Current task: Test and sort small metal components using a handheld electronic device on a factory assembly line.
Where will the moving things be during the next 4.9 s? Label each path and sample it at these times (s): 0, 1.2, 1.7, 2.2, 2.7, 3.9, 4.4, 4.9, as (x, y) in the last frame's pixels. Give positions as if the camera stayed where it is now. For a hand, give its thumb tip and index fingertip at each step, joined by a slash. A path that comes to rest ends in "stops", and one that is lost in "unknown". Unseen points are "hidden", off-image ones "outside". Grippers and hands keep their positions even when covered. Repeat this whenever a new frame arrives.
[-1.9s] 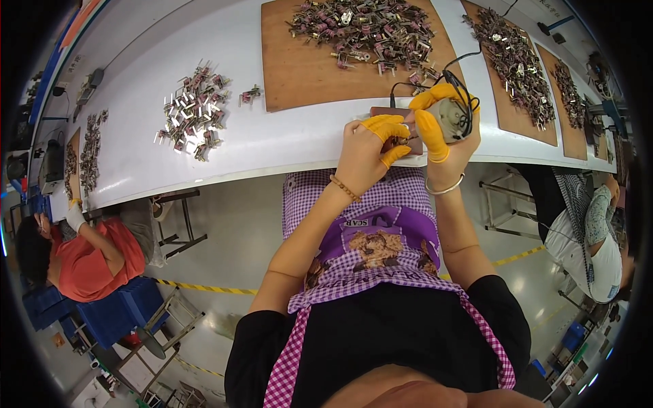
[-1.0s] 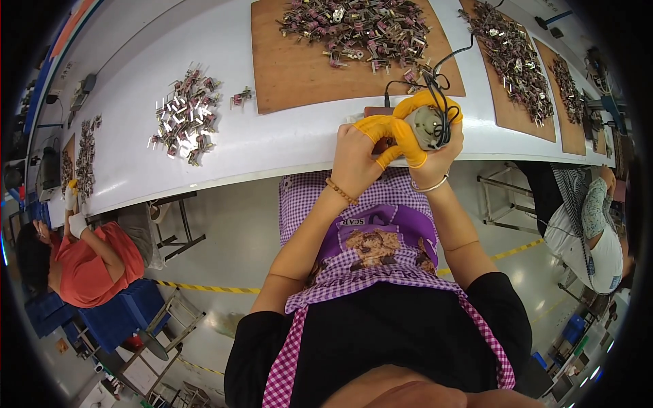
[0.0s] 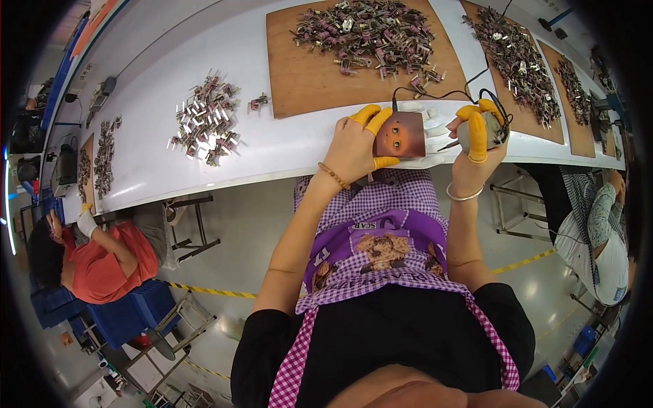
grey corded electric screwdriver: (480, 132) hidden (477, 132) (480, 126) (458, 121) (430, 127) (478, 127) (470, 136)
small metal component: hidden (329, 78) (350, 95) (378, 121) (400, 139) (396, 142) (238, 115) hidden
left hand: (393, 161)/(388, 111) (322, 76)/(318, 69) (338, 84)/(325, 76) (386, 135)/(379, 116) (404, 156)/(401, 138) (404, 156)/(400, 135) (252, 115)/(239, 103) (338, 59)/(330, 56)

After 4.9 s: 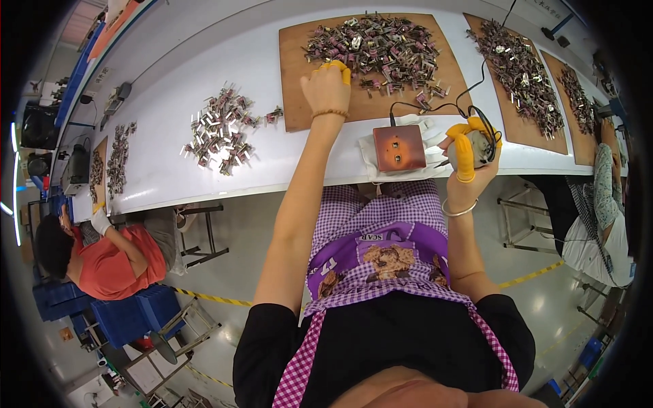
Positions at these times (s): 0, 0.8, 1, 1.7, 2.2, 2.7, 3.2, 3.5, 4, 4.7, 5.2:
grey corded electric screwdriver: (471, 149) (471, 149) (473, 142) (442, 132) (429, 132) (440, 144) (482, 139) (474, 147) (477, 147) (475, 143) (444, 131)
small metal component: hidden (334, 109) (364, 130) (401, 153) (398, 152) (393, 153) (245, 102) stops
small metal component: hidden hidden hidden hidden hidden hidden hidden (379, 85) (324, 95) (383, 131) (405, 153)
left hand: (347, 75)/(339, 72) (346, 112)/(342, 98) (372, 138)/(367, 127) (409, 168)/(406, 150) (407, 169)/(405, 151) (395, 166)/(393, 148) (262, 115)/(254, 102) (372, 88)/(369, 74) (315, 94)/(314, 85) (385, 142)/(381, 124) (409, 168)/(405, 151)
right hand: (458, 136)/(474, 121) (460, 135)/(473, 119) (464, 131)/(476, 114) (416, 131)/(442, 104) (397, 135)/(423, 106) (411, 134)/(436, 108) (470, 128)/(485, 114) (466, 136)/(479, 119) (468, 136)/(481, 121) (465, 130)/(476, 114) (419, 126)/(441, 102)

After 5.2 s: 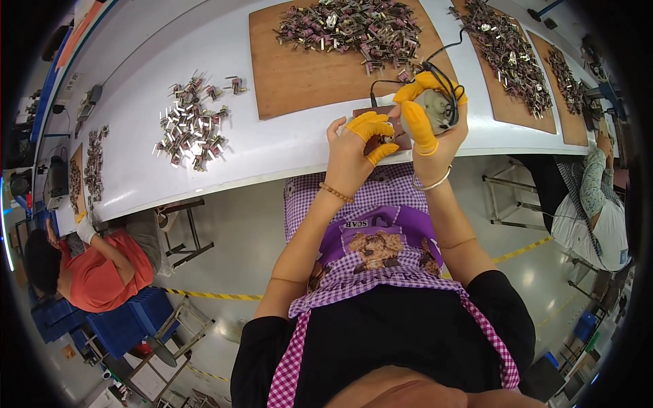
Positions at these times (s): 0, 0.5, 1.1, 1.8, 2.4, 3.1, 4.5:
grey corded electric screwdriver: (430, 111) (420, 109) (429, 132) (457, 121) (459, 118) (459, 124) (428, 110)
small metal component: hidden hidden hidden hidden (296, 69) (310, 92) (384, 139)
left hand: (392, 151)/(387, 133) (393, 152)/(388, 133) (380, 148)/(372, 129) (309, 44)/(309, 37) (292, 71)/(295, 59) (321, 98)/(317, 88) (389, 152)/(385, 135)
right hand: (402, 107)/(425, 80) (381, 114)/(410, 80) (391, 123)/(420, 91) (441, 112)/(457, 96) (444, 109)/(457, 94) (446, 115)/(460, 97) (396, 107)/(420, 81)

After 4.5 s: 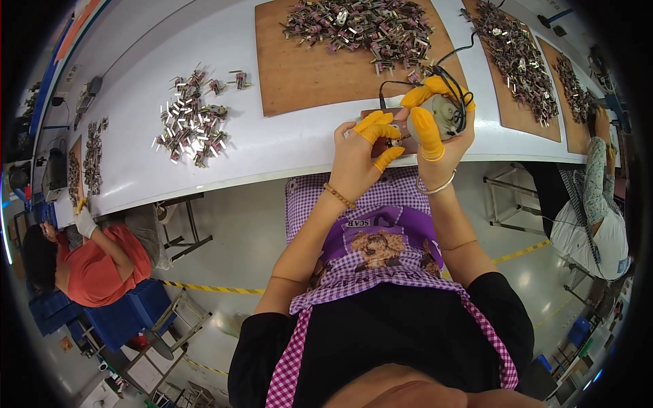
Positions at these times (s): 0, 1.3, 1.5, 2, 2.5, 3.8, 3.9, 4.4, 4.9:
grey corded electric screwdriver: (440, 116) (465, 129) (464, 130) (471, 135) (475, 137) (423, 121) (420, 125) (462, 133) (467, 135)
small metal component: (391, 141) (222, 103) hidden hidden hidden hidden hidden hidden hidden
small metal component: hidden hidden hidden (309, 70) (326, 89) (391, 143) (390, 143) (322, 115) hidden
left hand: (396, 154)/(392, 136) (235, 106)/(220, 95) (288, 64)/(271, 59) (302, 64)/(301, 57) (341, 95)/(333, 77) (395, 156)/(395, 136) (396, 157)/(395, 137) (329, 123)/(323, 109) (321, 68)/(323, 46)
right hand: (408, 112)/(433, 85) (448, 115)/(468, 97) (446, 121)/(466, 105) (458, 126)/(473, 110) (466, 124)/(479, 107) (388, 121)/(421, 90) (385, 127)/(416, 95) (441, 123)/(467, 99) (453, 124)/(471, 107)

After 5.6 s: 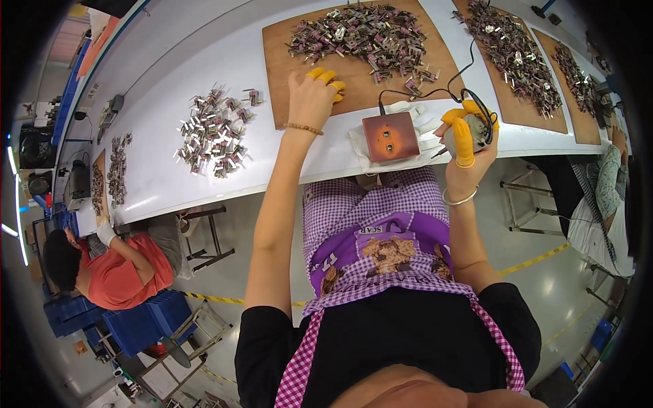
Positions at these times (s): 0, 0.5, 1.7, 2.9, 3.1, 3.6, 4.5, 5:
grey corded electric screwdriver: (467, 136) (456, 123) (415, 116) (388, 119) (387, 115) (403, 119) (436, 128) (450, 132)
small metal component: (338, 91) (395, 142) (393, 148) hidden hidden hidden hidden hidden
small metal component: hidden hidden hidden hidden hidden hidden (323, 47) (326, 75)
left hand: (339, 92)/(342, 79) (401, 151)/(395, 136) (403, 158)/(396, 139) (378, 153)/(368, 135) (373, 152)/(364, 132) (360, 142)/(353, 126) (327, 55)/(322, 40) (333, 79)/(326, 67)
right hand: (455, 124)/(470, 105) (442, 110)/(455, 88) (387, 119)/(414, 86) (360, 123)/(380, 97) (359, 121)/(379, 96) (377, 121)/(398, 93) unknown

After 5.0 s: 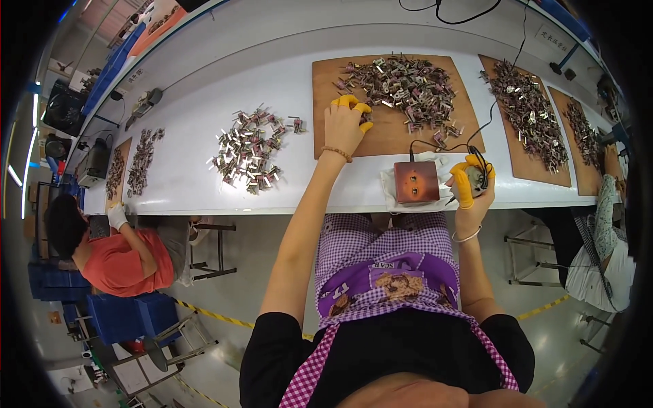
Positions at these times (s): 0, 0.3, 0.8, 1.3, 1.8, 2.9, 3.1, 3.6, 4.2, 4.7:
grey corded electric screwdriver: (468, 182) (474, 181) (474, 182) (477, 180) (468, 172) (449, 163) (443, 167) (441, 172) (475, 174) (475, 183)
small metal component: (364, 118) (354, 123) (359, 145) (389, 165) (420, 188) (418, 189) (418, 191) (413, 190) (282, 146) hidden
left hand: (370, 123)/(365, 110) (370, 124)/(365, 120) (360, 139)/(352, 133) (388, 178)/(386, 165) (425, 200)/(422, 184) (423, 201)/(421, 184) (423, 201)/(421, 184) (423, 201)/(420, 183) (299, 144)/(287, 132) (352, 108)/(348, 100)
right hand: (458, 174)/(469, 159) (464, 173)/(475, 158) (463, 173)/(475, 158) (468, 170)/(480, 153) (458, 162)/(469, 144) (420, 165)/(444, 141) (415, 168)/(441, 143) (412, 175)/(438, 149) (462, 166)/(478, 151) (465, 172)/(477, 158)

